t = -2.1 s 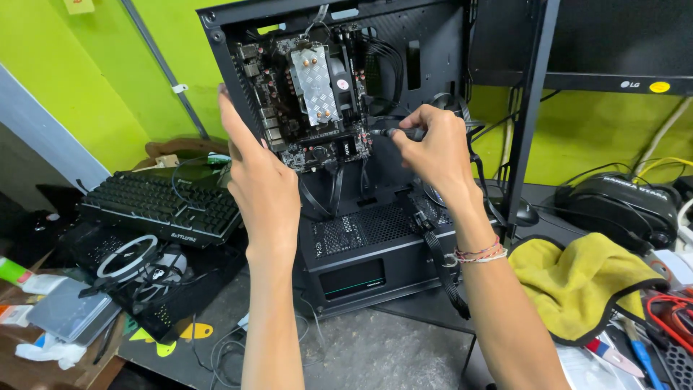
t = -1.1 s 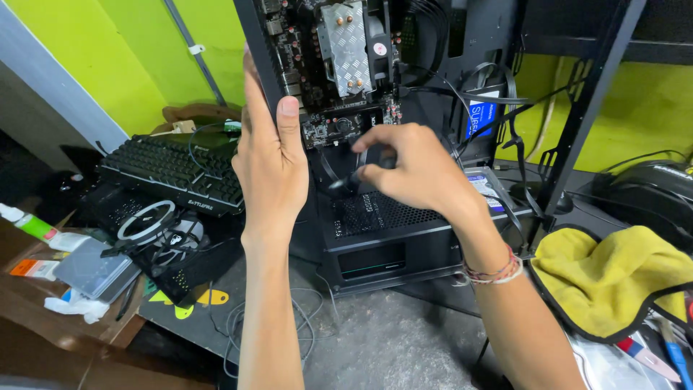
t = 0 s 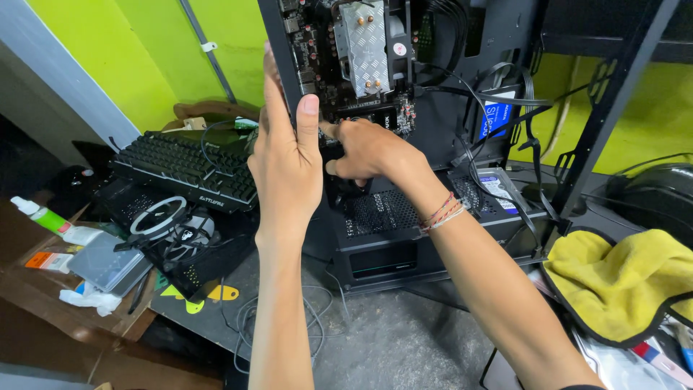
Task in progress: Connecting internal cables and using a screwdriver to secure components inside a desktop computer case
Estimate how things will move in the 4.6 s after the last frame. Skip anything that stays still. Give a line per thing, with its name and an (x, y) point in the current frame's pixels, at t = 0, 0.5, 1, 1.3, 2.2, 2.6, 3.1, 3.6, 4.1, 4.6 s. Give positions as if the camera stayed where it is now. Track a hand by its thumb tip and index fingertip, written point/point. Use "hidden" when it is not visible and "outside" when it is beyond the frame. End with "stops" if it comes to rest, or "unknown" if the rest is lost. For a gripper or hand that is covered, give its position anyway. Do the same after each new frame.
left hand: (307, 101)/(268, 59) (306, 103)/(267, 60) (304, 101)/(266, 56) (303, 104)/(265, 58) (299, 107)/(258, 57) (299, 109)/(259, 57) (306, 111)/(265, 58) (306, 114)/(267, 60) (306, 119)/(267, 67) (307, 124)/(270, 77)
right hand: (338, 167)/(317, 127) (342, 167)/(323, 137) (337, 153)/(333, 136) (315, 103)/(313, 22) (320, 76)/(318, 31) (303, 73)/(303, 53) (301, 77)/(313, 7) (309, 66)/(301, 55) (306, 80)/(298, 78) (310, 104)/(300, 87)

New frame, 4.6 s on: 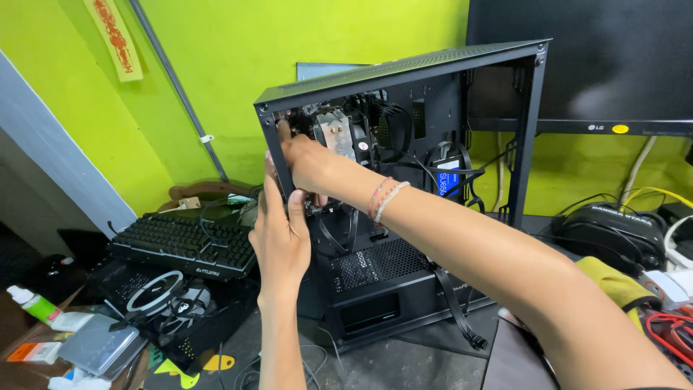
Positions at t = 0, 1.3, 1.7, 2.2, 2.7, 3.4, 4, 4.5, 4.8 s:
black screwdriver: hidden (523, 351) outside outside outside stops
flat black SATA data cable: (422, 167) (422, 167) (422, 167) (422, 167) (422, 167) (438, 197) (442, 224) (495, 181) (478, 189)
left hand: (294, 190)/(267, 161) (465, 349)/(444, 326) outside outside (483, 359)/(478, 358) (448, 217)/(453, 204) (442, 210)/(448, 197) (438, 202)/(436, 189) (424, 194)/(421, 182)
right hand: (295, 177)/(287, 165) outside/(539, 375) outside outside (489, 389)/(489, 381) (459, 235)/(454, 222) (470, 258)/(465, 264) (487, 207)/(479, 219) (491, 202)/(478, 202)

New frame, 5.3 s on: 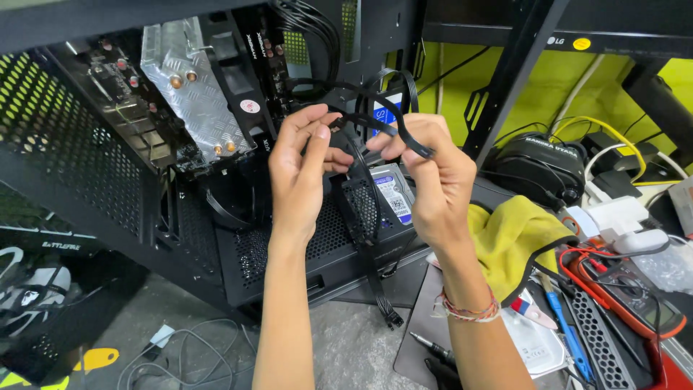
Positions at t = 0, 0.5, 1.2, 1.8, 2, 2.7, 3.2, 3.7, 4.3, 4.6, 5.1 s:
flat black SATA data cable: (400, 121) (407, 92) (380, 114) (346, 122) (342, 97) (352, 74) (329, 106) (327, 89) (322, 101) (319, 93) (313, 82)
left hand: (324, 130)/(328, 111) (322, 133)/(319, 103) (345, 133)/(320, 94) (322, 127)/(327, 111) (322, 125)/(319, 100) (305, 118)/(303, 100) (321, 132)/(306, 84) (313, 134)/(315, 96) (308, 129)/(306, 91) (305, 133)/(315, 100) (313, 152)/(310, 86)
right hand: (410, 151)/(387, 158) (422, 120)/(402, 120) (379, 138)/(357, 141) (332, 129)/(336, 123) (322, 123)/(319, 103) (345, 97)/(352, 87) (327, 124)/(335, 73) (314, 96)/(341, 79) (331, 112)/(341, 88) (325, 110)/(342, 108) (324, 101)/(324, 107)

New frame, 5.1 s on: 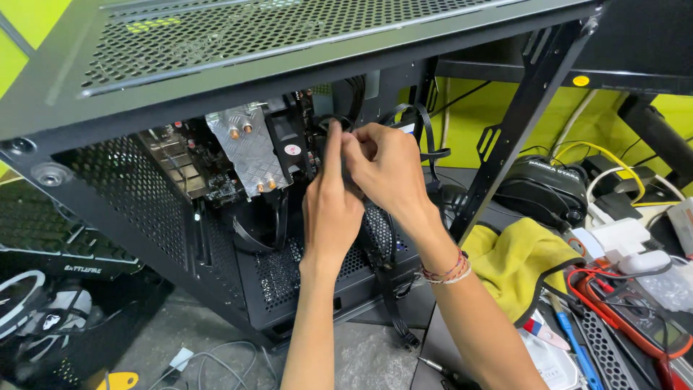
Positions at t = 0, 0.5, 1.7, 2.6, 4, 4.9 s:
flat black SATA data cable: (341, 122) (358, 128) (414, 149) (398, 161) (383, 182) (382, 184)
left hand: (338, 183)/(338, 125) (350, 182)/(345, 135) (388, 184)/(400, 178) (354, 157)/(359, 143) (348, 156)/(351, 146) (349, 161)/(349, 155)
right hand: (349, 138)/(348, 142) (366, 146)/(362, 133) (421, 163)/(403, 147) (431, 164)/(445, 171) (423, 222)/(416, 224) (414, 170)/(407, 182)

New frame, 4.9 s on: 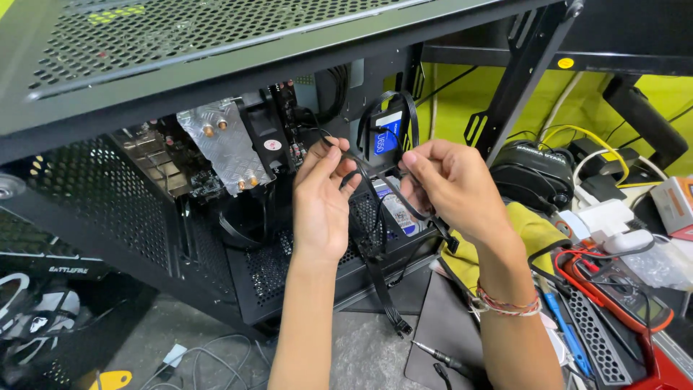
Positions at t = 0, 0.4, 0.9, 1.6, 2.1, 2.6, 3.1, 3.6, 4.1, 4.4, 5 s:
flat black SATA data cable: (370, 173) (358, 161) (346, 137) (364, 135) (359, 131) (336, 139) (339, 128) (332, 132) (321, 123) (329, 122) (329, 127)
left hand: (336, 150)/(335, 144) (340, 149)/(339, 144) (351, 153)/(343, 145) (320, 145)/(310, 149) (321, 148)/(310, 149) (292, 152)/(309, 145) (289, 159)/(313, 149) (291, 162)/(306, 147) (318, 153)/(319, 142) (341, 141)/(332, 131) (317, 140)/(315, 133)
right hand: (403, 157)/(396, 170) (374, 153)/(377, 166) (334, 105)/(369, 110) (388, 142)/(371, 96) (381, 142)/(381, 107) (349, 146)/(356, 134) (359, 120)/(372, 98) (341, 118)/(355, 98) (326, 121)/(313, 104) (348, 130)/(340, 121) (344, 114)/(344, 110)

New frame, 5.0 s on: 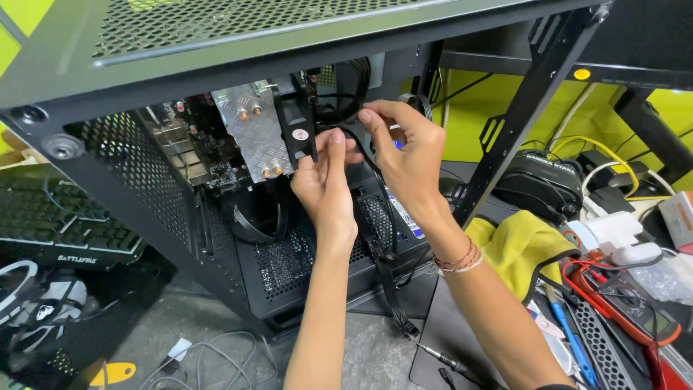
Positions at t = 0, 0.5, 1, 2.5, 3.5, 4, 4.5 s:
flat black SATA data cable: (351, 124) (339, 112) (330, 113) (337, 112) (330, 113) (331, 111) (354, 130)
left hand: (338, 136)/(336, 130) (342, 146)/(339, 121) (339, 147)/(337, 123) (340, 145)/(344, 127) (333, 145)/(342, 132) (337, 148)/(340, 128) (332, 152)/(335, 146)
right hand: (367, 111)/(368, 107) (364, 112)/(353, 92) (342, 109)/(350, 86) (356, 119)/(371, 118) (346, 122)/(348, 87) (356, 117)/(342, 88) (380, 169)/(371, 127)

